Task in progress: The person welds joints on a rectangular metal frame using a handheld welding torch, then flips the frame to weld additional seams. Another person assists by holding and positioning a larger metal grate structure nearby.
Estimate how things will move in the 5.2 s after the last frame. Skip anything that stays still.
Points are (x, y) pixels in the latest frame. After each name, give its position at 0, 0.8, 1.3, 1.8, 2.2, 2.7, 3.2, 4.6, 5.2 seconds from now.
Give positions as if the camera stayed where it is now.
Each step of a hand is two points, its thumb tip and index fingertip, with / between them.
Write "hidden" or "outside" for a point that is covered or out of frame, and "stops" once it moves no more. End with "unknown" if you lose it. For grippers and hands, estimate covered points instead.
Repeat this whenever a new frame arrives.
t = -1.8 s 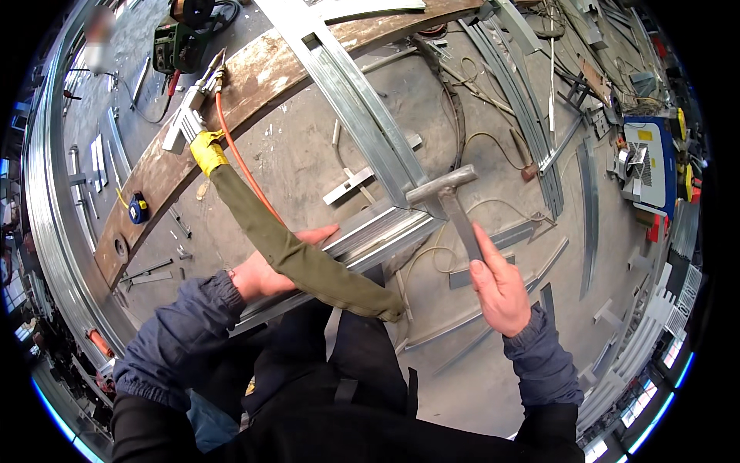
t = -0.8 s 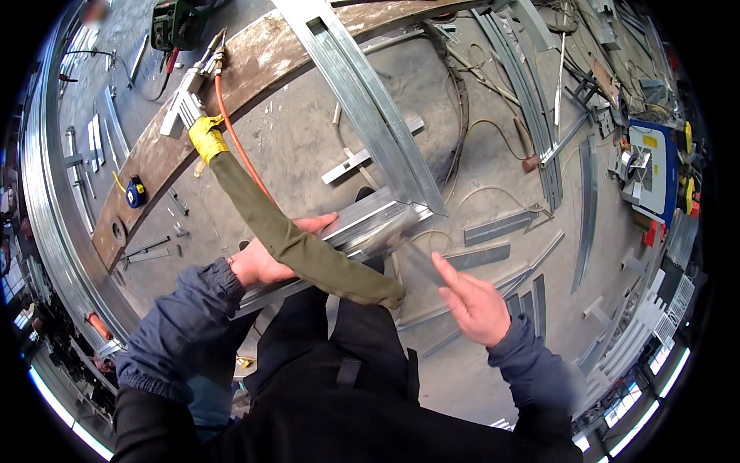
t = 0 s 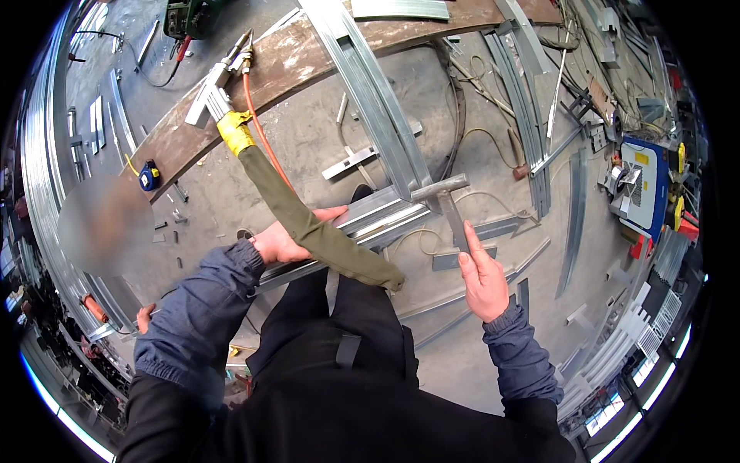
T-shaped steel hammer: (449, 211) (315, 96) (178, 137) (182, 125) (185, 134) (185, 154) stops
left hand: (333, 252)/(347, 207) (239, 297)/(226, 269) (221, 300)/(206, 285) (221, 305)/(205, 290) (220, 305)/(204, 290) (218, 303)/(204, 290) (187, 293)/(183, 298) (159, 310)/(156, 313) (158, 310)/(156, 312)
right hand: (466, 258)/(473, 225) (383, 163)/(359, 105) (210, 156)/(201, 129) (215, 158)/(201, 127) (227, 171)/(205, 141) (228, 288)/(240, 256) (234, 292)/(237, 256) (197, 300)/(197, 274) (190, 300)/(188, 277)

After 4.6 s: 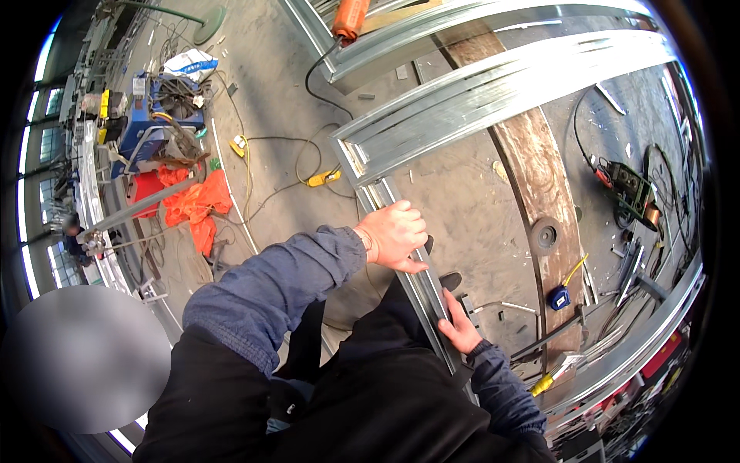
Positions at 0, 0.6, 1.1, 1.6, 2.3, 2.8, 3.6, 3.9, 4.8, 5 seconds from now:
silver welding torch with yellow-taped grip: (564, 366) (564, 366) (564, 366) (566, 360) (546, 363) (400, 266) (407, 259) stops
left hand: (422, 264)/(408, 242) (425, 266)/(410, 242) (421, 259)/(408, 237) (419, 251)/(405, 232) (427, 260)/(415, 238) (429, 267)/(430, 244) (424, 256)/(419, 244) stops
right hand: (437, 325)/(448, 292) (438, 316)/(450, 287) (553, 376)/(566, 381) (549, 362)/(567, 359) (525, 377)/(530, 357) (410, 310)/(429, 268) (410, 304)/(425, 262) (410, 302)/(427, 262) (407, 303)/(424, 256) unknown

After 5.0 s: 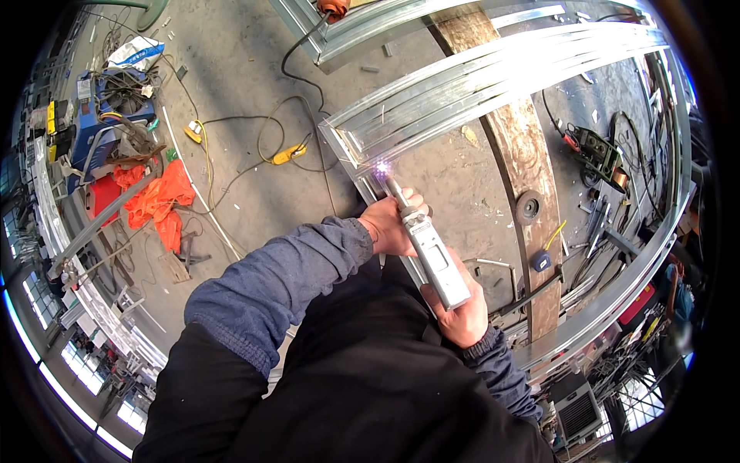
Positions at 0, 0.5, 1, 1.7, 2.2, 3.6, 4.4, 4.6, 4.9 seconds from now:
silver welding torch with yellow-taped grip: (436, 260) (437, 260) (437, 259) (438, 260) (464, 260) (403, 290) (395, 274) stops
left hand: (423, 239)/(417, 228) (420, 237)/(416, 227) (419, 237)/(415, 227) (417, 237)/(414, 227) (421, 248)/(409, 224) (424, 247)/(426, 242) (430, 247)/(430, 241) (425, 240)/(431, 233) (427, 250)/(439, 241)

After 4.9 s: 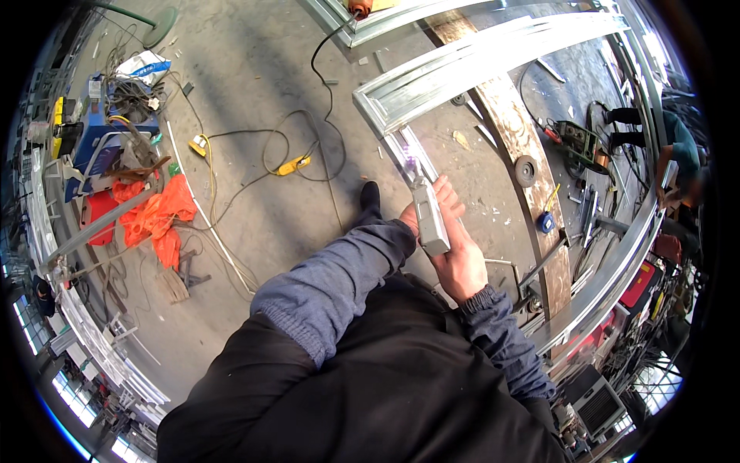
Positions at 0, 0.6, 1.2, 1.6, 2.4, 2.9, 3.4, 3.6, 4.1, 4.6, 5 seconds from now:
left hand: (445, 214)/(455, 204) (446, 200)/(441, 202) (452, 218)/(451, 215) (441, 201)/(442, 202) (448, 207)/(446, 206) (447, 210)/(446, 207) (438, 200)/(440, 200) (442, 208)/(445, 205) (433, 198)/(438, 199) (432, 196)/(435, 197) (438, 203)/(441, 202)

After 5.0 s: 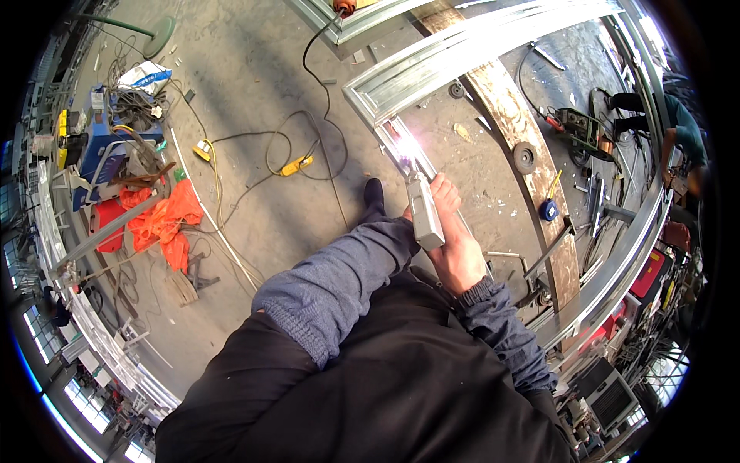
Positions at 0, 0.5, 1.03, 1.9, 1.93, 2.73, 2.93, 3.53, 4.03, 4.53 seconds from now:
silver welding torch with yellow-taped grip: (424, 211) (425, 211) (427, 212) (428, 212) (430, 212) (479, 192) (481, 190) (562, 288) (545, 339) (556, 355)
left hand: (438, 195)/(440, 193) (446, 200)/(446, 197) (434, 188)/(435, 191) (433, 184)/(431, 187) (435, 187)/(434, 190) (446, 230)/(447, 227) (443, 229)/(447, 228) (428, 239)/(456, 219) (434, 238)/(455, 217) (488, 403)/(496, 393)
right hand: (433, 245)/(438, 195) (432, 243)/(439, 197) (434, 244)/(440, 196) (433, 244)/(439, 195) (434, 243)/(440, 197) (479, 218)/(475, 203) (483, 211)/(474, 201) (553, 301)/(543, 291) (544, 350)/(526, 338) (541, 367)/(539, 352)

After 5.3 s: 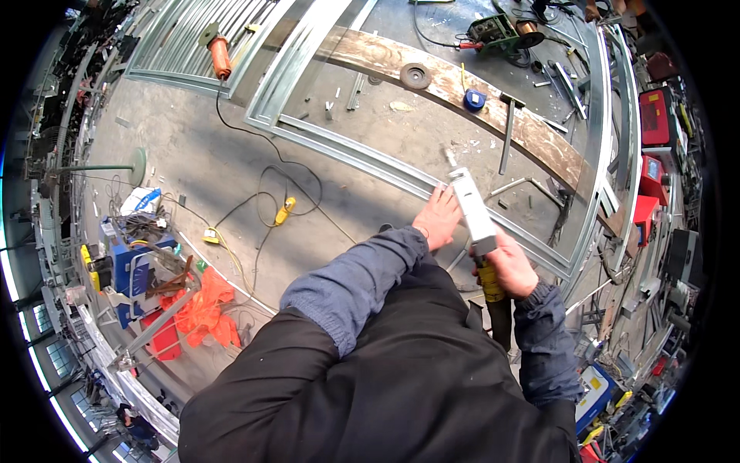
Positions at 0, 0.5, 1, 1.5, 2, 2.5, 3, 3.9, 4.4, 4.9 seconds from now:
silver welding torch with yellow-taped grip: (473, 211) (416, 229) (414, 226) (415, 226) (412, 226) (413, 222) (410, 222) (551, 316) (540, 322) (555, 316)
left hand: (458, 231)/(470, 199) (468, 227)/(474, 200) (471, 218)/(474, 201) (470, 225)/(474, 201) (462, 227)/(469, 203) (455, 227)/(465, 199) (455, 225)/(465, 198) (515, 262)/(527, 236) stops
right hand: (481, 250)/(470, 223) (431, 251)/(435, 240) (428, 248)/(436, 241) (430, 246)/(437, 239) (427, 247)/(433, 242) (424, 247)/(431, 243) (423, 249)/(429, 241) (537, 337)/(540, 318) (531, 342)/(533, 322) (551, 328)/(543, 309)

